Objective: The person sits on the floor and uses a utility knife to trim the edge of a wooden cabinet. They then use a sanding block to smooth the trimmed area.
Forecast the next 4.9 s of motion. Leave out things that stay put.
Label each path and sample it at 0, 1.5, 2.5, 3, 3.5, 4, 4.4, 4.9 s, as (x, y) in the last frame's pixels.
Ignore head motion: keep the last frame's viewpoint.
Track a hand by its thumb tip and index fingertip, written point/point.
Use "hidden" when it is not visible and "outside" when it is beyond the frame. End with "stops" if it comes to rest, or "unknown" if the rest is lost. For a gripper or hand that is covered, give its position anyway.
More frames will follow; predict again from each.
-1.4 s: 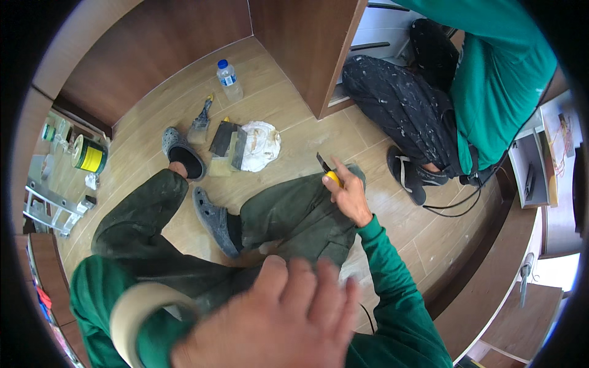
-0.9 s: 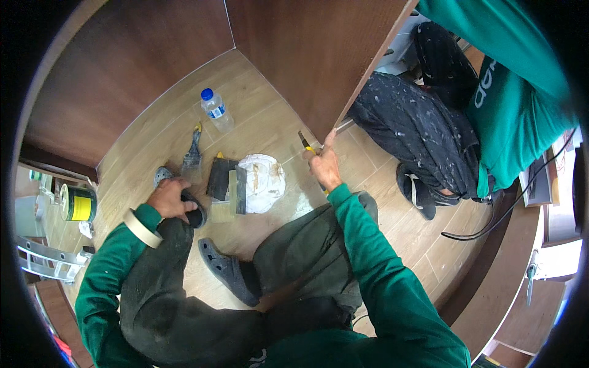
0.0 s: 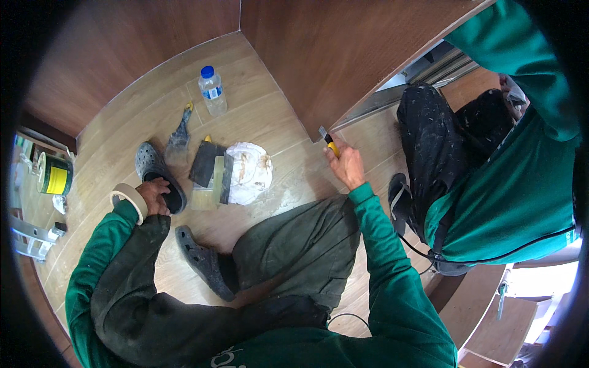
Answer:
left hand: (163, 206)/(165, 191) (157, 196)/(163, 193) (152, 195)/(159, 196) (161, 216)/(162, 195) stops
right hand: (325, 149)/(329, 134) (329, 147)/(332, 135) (332, 145)/(339, 129) (333, 146)/(339, 130) (331, 149)/(336, 132) (320, 158)/(324, 145) (328, 148)/(331, 136) (329, 148)/(333, 137)

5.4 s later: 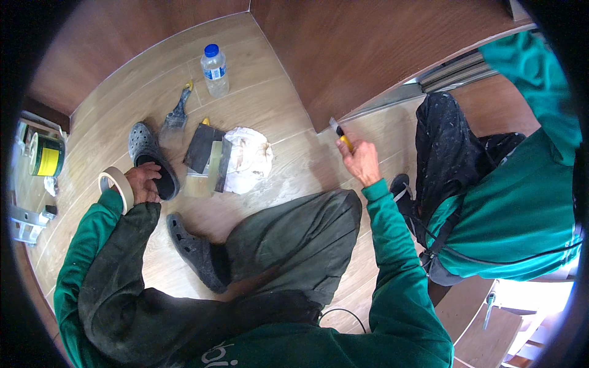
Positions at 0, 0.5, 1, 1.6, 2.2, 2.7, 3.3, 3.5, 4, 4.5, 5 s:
yellow and black utility knife: (347, 143) (357, 137) (353, 139) (353, 141) (351, 136) (346, 159) (349, 150) (346, 152) (398, 123) (436, 99) (436, 98)
left hand: (152, 200)/(156, 177) (157, 199)/(157, 177) (154, 193)/(156, 176) (155, 193)/(155, 176) (150, 197)/(154, 179) (155, 189)/(156, 176) (155, 187)/(159, 175) (151, 183)/(157, 175) (154, 191)/(157, 172) (149, 184)/(159, 172) (157, 183)/(164, 169)
right hand: (339, 143)/(343, 130) (346, 136)/(351, 121) (344, 138)/(348, 122) (345, 140)/(349, 125) (342, 136)/(346, 123) (338, 159)/(347, 133) (349, 155)/(335, 120) (343, 155)/(330, 123) (394, 131)/(394, 81) (422, 107)/(431, 55) (423, 95)/(430, 70)

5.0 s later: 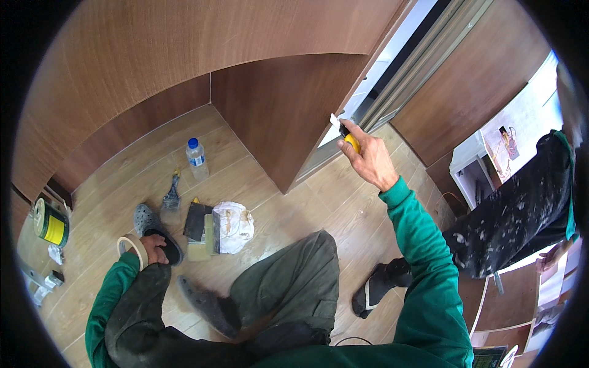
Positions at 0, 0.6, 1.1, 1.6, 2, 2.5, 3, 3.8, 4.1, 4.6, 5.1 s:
yellow and black utility knife: (352, 142) (341, 154) (333, 165) (330, 166) (318, 182) (317, 183) (307, 198) (306, 199) (304, 203) (314, 198) (334, 175)
left hand: (162, 254)/(166, 244) (164, 256)/(164, 244) (161, 259)/(162, 246) (161, 263)/(161, 248) (162, 266)/(161, 249) (161, 268)/(159, 250) (162, 268)/(160, 250) (161, 269)/(159, 250) (160, 268)/(159, 250) (158, 264)/(158, 249) (164, 259)/(164, 246)
right hand: (342, 144)/(344, 123) (334, 155)/(335, 137) (326, 166)/(328, 148) (322, 170)/(323, 152) (312, 184)/(312, 168) (309, 187)/(310, 170) (299, 200)/(298, 185) (298, 201)/(298, 187) (294, 205)/(294, 191) (307, 201)/(305, 174) (335, 178)/(320, 148)

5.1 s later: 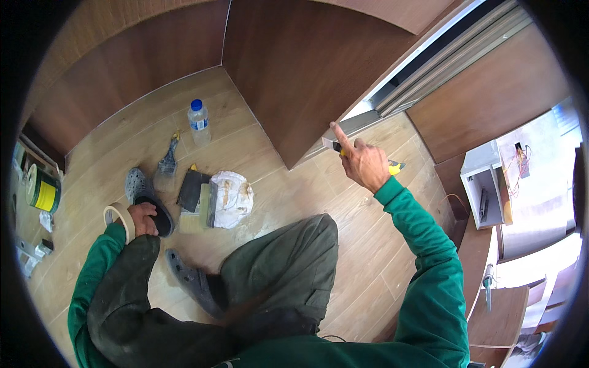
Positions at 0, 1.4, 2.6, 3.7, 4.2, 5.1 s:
yellow and black utility knife: (349, 154) (420, 85) (431, 71) (406, 101) (371, 128) (381, 117)
right hand: (349, 157)/(338, 123) (406, 84)/(412, 71) (424, 71)/(428, 59) (392, 103)/(397, 86) (360, 127)/(365, 114) (366, 119)/(371, 104)

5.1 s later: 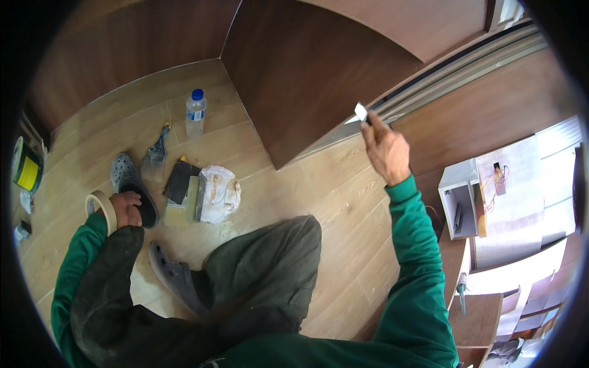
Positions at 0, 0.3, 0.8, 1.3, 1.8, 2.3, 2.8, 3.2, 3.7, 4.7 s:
yellow and black utility knife: (373, 127) (348, 142) (307, 187) (300, 233) (276, 261) (234, 193) (206, 179) stops
worn gray sandpaper piece: (200, 198) (200, 198) (200, 198) (200, 198) (200, 198) (200, 198) (191, 203) (192, 185) (193, 222) (163, 207)
left hand: (135, 219)/(137, 206) (132, 225)/(133, 204) (132, 225)/(132, 204) (128, 218)/(129, 199) (128, 217)/(129, 200) (133, 221)/(132, 201) (132, 220)/(134, 204) (130, 216)/(132, 199) (182, 206)/(180, 202) (157, 197)/(156, 189)
right hand: (358, 127)/(364, 114) (339, 140)/(345, 126) (302, 181)/(300, 175) (304, 205)/(287, 204) (274, 247)/(259, 228) (227, 187)/(229, 168) (199, 193)/(204, 191) (184, 197)/(198, 187) (201, 229)/(198, 227) (338, 208)/(357, 182)

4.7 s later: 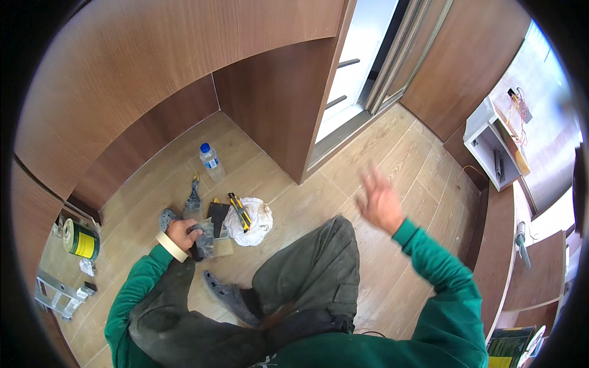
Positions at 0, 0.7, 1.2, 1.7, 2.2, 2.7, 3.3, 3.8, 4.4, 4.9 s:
worn gray sandpaper piece: (203, 238) (196, 237) (203, 239) (207, 225) (213, 225) (217, 227) (209, 232) (205, 240) (203, 242) (215, 228)
left hand: (200, 233)/(199, 228) (190, 230)/(188, 224) (196, 236)/(194, 231) (200, 223)/(198, 217) (210, 224)/(208, 216) (211, 225)/(209, 216) (204, 231)/(204, 225) (200, 237)/(198, 229) (196, 239)/(195, 232) (209, 221)/(205, 215)
right hand: (356, 199)/(366, 169) (279, 147)/(311, 148) (283, 164)/(311, 152) (304, 101)/(332, 79) (334, 49)/(330, 57) (326, 65)/(320, 73) (304, 159)/(310, 153) (305, 178)/(307, 172) (283, 193)/(299, 169) (265, 175)/(283, 155)

